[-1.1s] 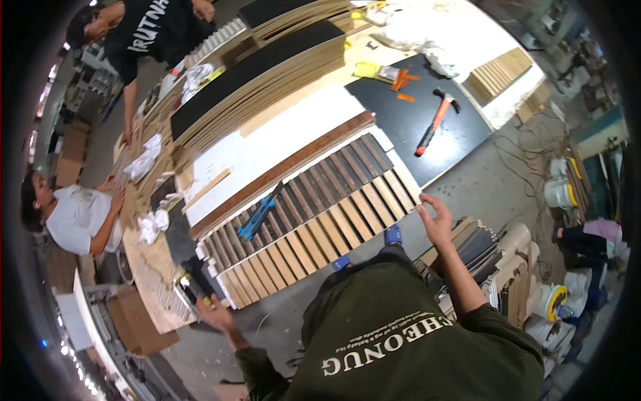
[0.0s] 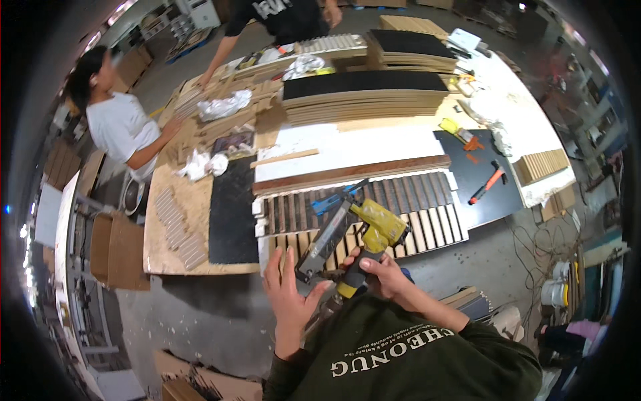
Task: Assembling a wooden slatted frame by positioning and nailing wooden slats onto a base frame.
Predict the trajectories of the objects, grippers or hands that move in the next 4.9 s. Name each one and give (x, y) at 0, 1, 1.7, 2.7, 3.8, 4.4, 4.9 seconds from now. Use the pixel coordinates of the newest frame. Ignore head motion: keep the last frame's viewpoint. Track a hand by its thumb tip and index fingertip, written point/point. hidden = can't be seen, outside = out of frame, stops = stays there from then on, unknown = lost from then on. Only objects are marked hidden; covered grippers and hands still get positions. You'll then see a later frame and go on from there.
yellow and black nail gun: (356, 241) (361, 244) (227, 234) stops
light wooden slatted panel: (373, 242) (373, 242) (373, 242) (395, 248) (392, 237) (391, 242) (380, 253)
left hand: (331, 283)/(299, 256) (325, 262)/(323, 245) (198, 251)/(195, 250) (235, 259)/(239, 266) (240, 256)/(240, 250) (260, 264)/(254, 252) (259, 274)/(261, 265)
right hand: (361, 263)/(354, 254) (361, 265)/(354, 257) (437, 241)/(440, 234) (461, 254)/(464, 239) (459, 235)/(464, 226) (478, 239)/(479, 232) (480, 249)/(480, 242)

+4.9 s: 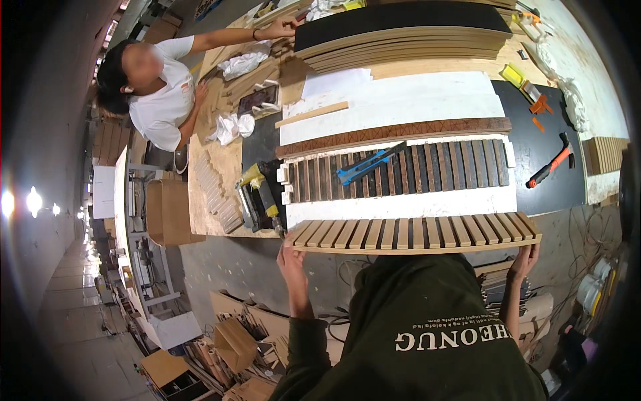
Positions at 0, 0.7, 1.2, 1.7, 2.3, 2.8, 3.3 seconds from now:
light wooden slatted panel: (413, 234) (413, 235) (414, 235) (427, 234) (428, 226) (420, 228) (418, 227)
left hand: (285, 244)/(290, 232) (289, 244)/(293, 235) (296, 244)/(295, 235) (278, 247)/(280, 236) (282, 241)/(285, 233) (353, 238)/(332, 216) (347, 235)/(325, 216)
right hand: (529, 242)/(531, 231) (529, 241)/(532, 229) (530, 242)/(533, 230) (523, 239)/(529, 228) (530, 237)/(519, 220) (511, 226)/(522, 210) (511, 228)/(519, 212)

